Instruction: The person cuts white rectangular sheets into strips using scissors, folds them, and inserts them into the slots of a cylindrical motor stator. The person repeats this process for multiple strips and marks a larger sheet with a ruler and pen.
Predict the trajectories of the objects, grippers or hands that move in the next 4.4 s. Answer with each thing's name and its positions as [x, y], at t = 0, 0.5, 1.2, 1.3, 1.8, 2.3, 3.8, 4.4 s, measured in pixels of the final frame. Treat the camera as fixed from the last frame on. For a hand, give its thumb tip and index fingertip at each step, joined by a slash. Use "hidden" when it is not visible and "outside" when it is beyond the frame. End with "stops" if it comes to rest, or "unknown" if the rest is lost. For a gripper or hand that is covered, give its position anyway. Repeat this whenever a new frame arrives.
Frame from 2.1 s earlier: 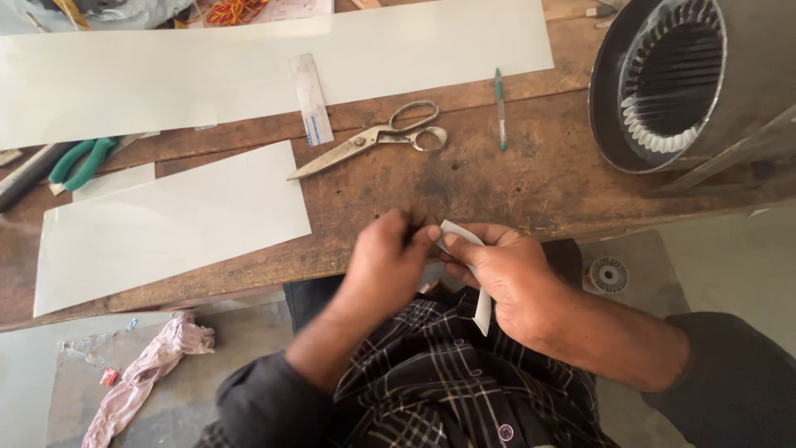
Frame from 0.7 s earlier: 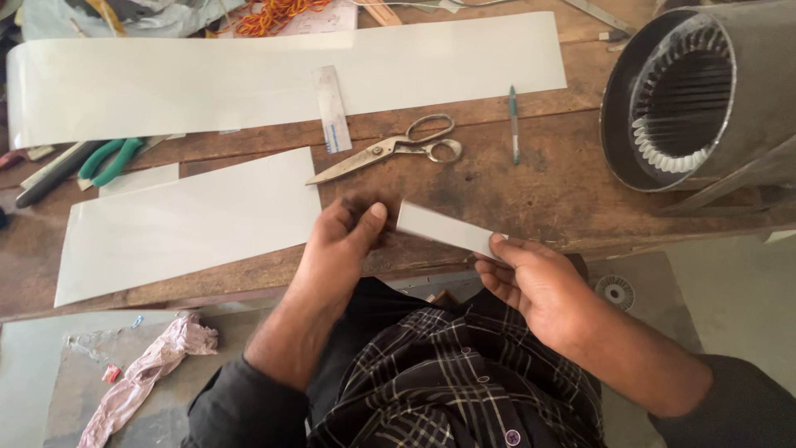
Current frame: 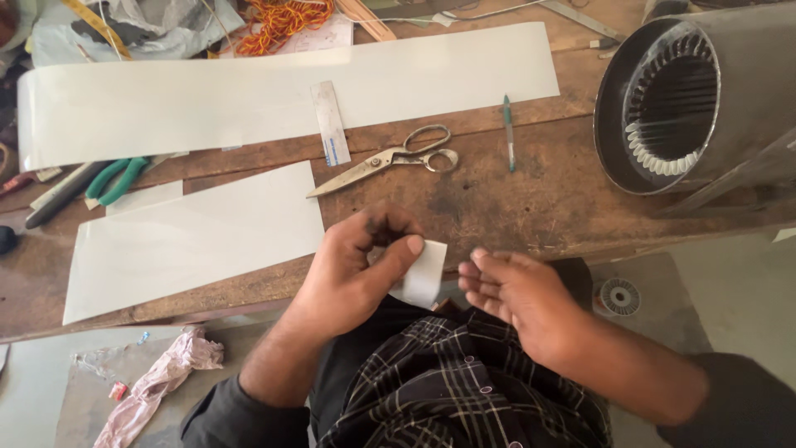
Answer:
small folded white strip: [419, 273] [407, 307] [443, 260] [439, 253] [453, 256] [474, 248] [486, 231] [477, 234]
large metal scissors: [386, 158] [386, 158] [380, 161] [388, 175] [452, 220] [445, 228] [452, 205] [381, 244]
left hand: [417, 246]/[417, 240] [437, 246]/[431, 242] [399, 173]/[375, 136] [410, 188]/[407, 171] [474, 231]/[449, 221] [485, 228]/[460, 211] [498, 210]/[470, 186] [420, 241]/[397, 230]
right hand: [477, 252]/[467, 262] [458, 273]/[451, 282] [497, 246]/[482, 265] [494, 240]/[479, 255] [492, 245]/[483, 262] [497, 247]/[488, 259] [465, 249]/[458, 259] [438, 258]/[437, 262]

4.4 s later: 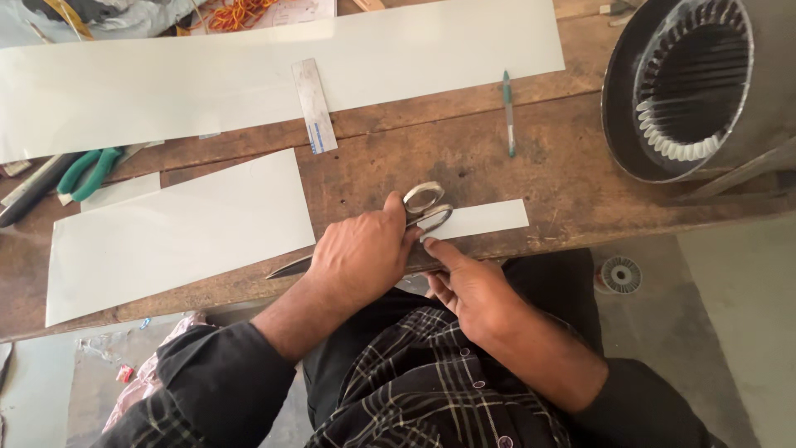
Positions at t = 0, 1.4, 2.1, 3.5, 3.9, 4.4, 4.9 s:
large metal scissors: [373, 235] [364, 226] [370, 226] [365, 223] [360, 216] [361, 235] [364, 220]
left hand: [414, 232]/[390, 220] [406, 213]/[382, 189] [408, 222]/[386, 222] [404, 222]/[384, 192] [405, 216]/[382, 206] [403, 230]/[379, 216] [410, 221]/[382, 195]
right hand: [434, 246]/[434, 250] [428, 246]/[428, 270] [431, 242]/[430, 253] [437, 241]/[433, 253] [436, 238]/[433, 251] [437, 240]/[434, 254] [431, 237]/[430, 248]

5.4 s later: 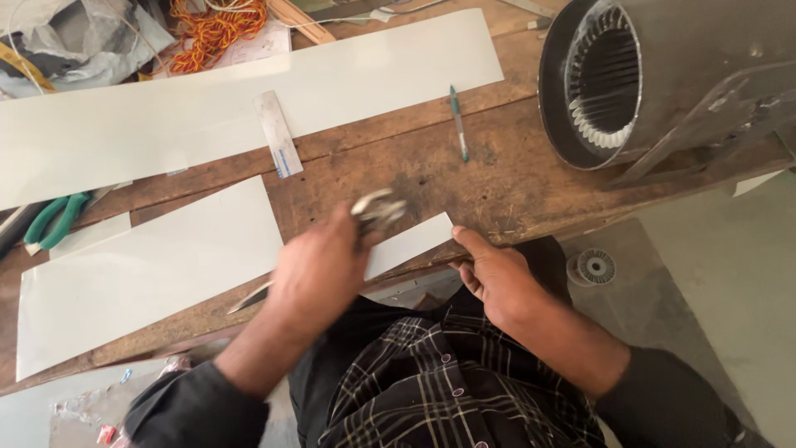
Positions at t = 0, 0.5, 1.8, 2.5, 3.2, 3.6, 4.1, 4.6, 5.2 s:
small folded white strip: [408, 245] [433, 239] [408, 251] [443, 250] [461, 250] [474, 213] [556, 104] [480, 131] [485, 113]
large metal scissors: [336, 243] [396, 224] [374, 203] [327, 184] stops
left hand: [377, 237]/[350, 234] [435, 226]/[408, 208] [391, 199]/[383, 176] [443, 236]/[440, 226] [474, 280]/[479, 231] [488, 231]/[493, 202] [564, 111]/[567, 90] [567, 106]/[568, 94] [553, 111]/[567, 94]
right hand: [459, 234]/[458, 245] [454, 241]/[452, 257] [452, 240]/[451, 255] [475, 261]/[473, 268] [497, 251]/[492, 247] [551, 241]/[541, 247] outside outside outside

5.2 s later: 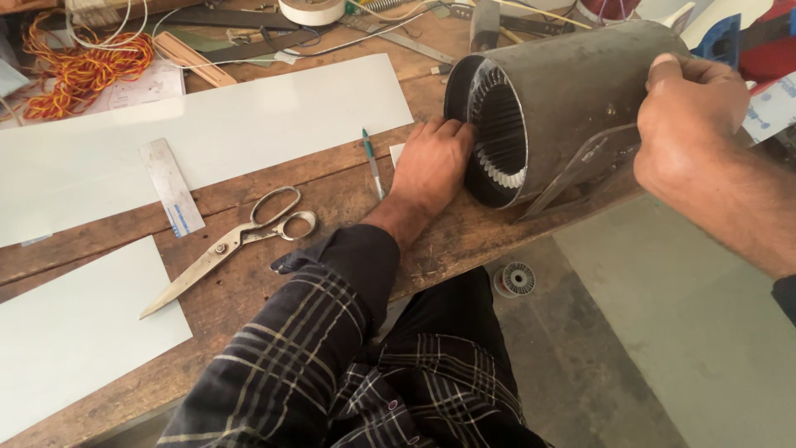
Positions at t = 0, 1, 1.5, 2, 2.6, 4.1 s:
small folded white strip: [397, 153] [470, 141] hidden hidden [464, 143] hidden
left hand: [458, 151]/[468, 136] [458, 152]/[461, 139] [462, 148]/[470, 127] [464, 149]/[468, 134] [447, 151]/[448, 137] [455, 155]/[456, 144]
right hand: [657, 59]/[653, 74] [662, 67]/[661, 75] [658, 64]/[655, 70] [660, 60]/[654, 86] [663, 64]/[657, 78] [642, 62]/[646, 91]

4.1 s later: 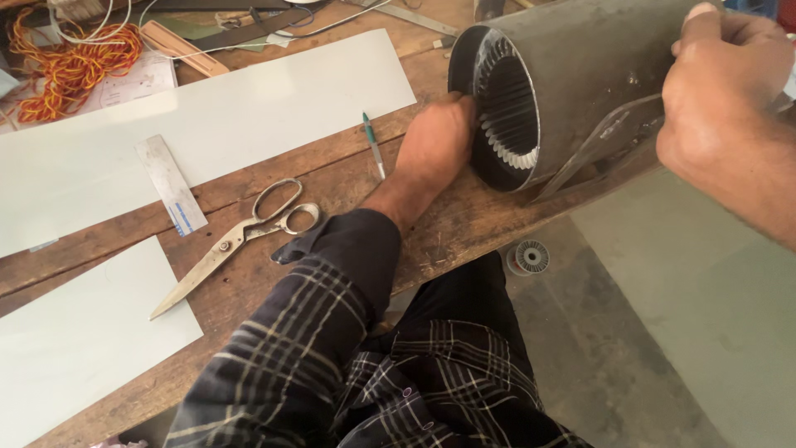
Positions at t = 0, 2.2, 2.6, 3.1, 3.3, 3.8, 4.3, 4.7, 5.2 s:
large metal scissors: [236, 236] [236, 236] [236, 236] [241, 207] [170, 141] [68, 160] stops
medium white sheet with a slanted end: [68, 341] [17, 399] [150, 347] [212, 321] [220, 302] [199, 296] [195, 288] [195, 290] [188, 291]
short ruler with blue print: [172, 185] [172, 185] [172, 185] [172, 185] [172, 185] hidden hidden hidden [221, 135]
left hand: [462, 134]/[463, 122] [176, 382]/[109, 370] [244, 370]/[216, 354] [252, 216]/[231, 205] [171, 162]/[158, 156] [202, 149]/[166, 130] [187, 161]/[169, 138] [209, 166]/[178, 147] [233, 162]/[202, 123]
right hand: [669, 20]/[673, 52] [442, 144]/[436, 164] [303, 331]/[304, 343] [359, 307]/[354, 321] [365, 295]/[361, 307] [359, 295]/[356, 317] [366, 279]/[370, 304] [367, 284]/[375, 307] [372, 282]/[375, 306]

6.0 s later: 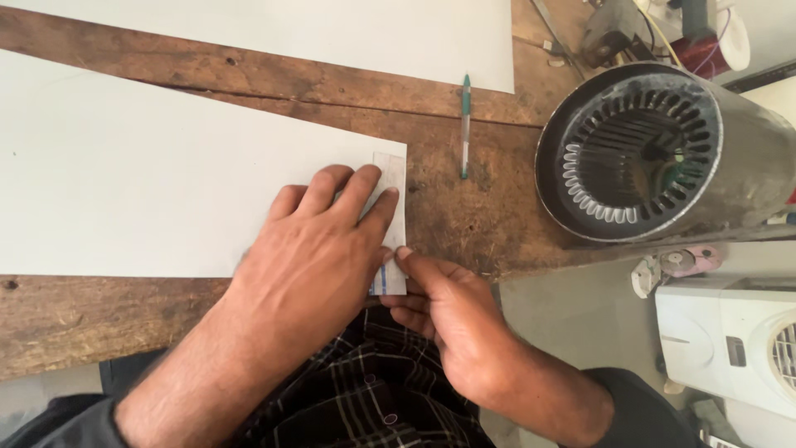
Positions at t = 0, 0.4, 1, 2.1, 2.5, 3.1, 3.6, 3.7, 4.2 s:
medium white sheet with a slanted end: [155, 180] [130, 176] [149, 179] [164, 208] [135, 215] stops
short ruler with blue print: [389, 224] [391, 215] [384, 235] [370, 214] [361, 225] [352, 222] stops
pen with green cap: [465, 127] [465, 127] hidden [209, 412] [319, 256] [307, 259] [305, 263] stops
left hand: [382, 244]/[389, 185] [397, 237]/[377, 189] [484, 97]/[485, 82] [254, 345]/[254, 331] [345, 260]/[347, 216] [339, 270]/[340, 215] stops
right hand: [408, 254]/[393, 270] [406, 255]/[395, 271] [382, 252]/[372, 258] [377, 246]/[366, 260] [370, 257]/[358, 265] [370, 198]/[378, 208] [365, 207]/[379, 219] stops

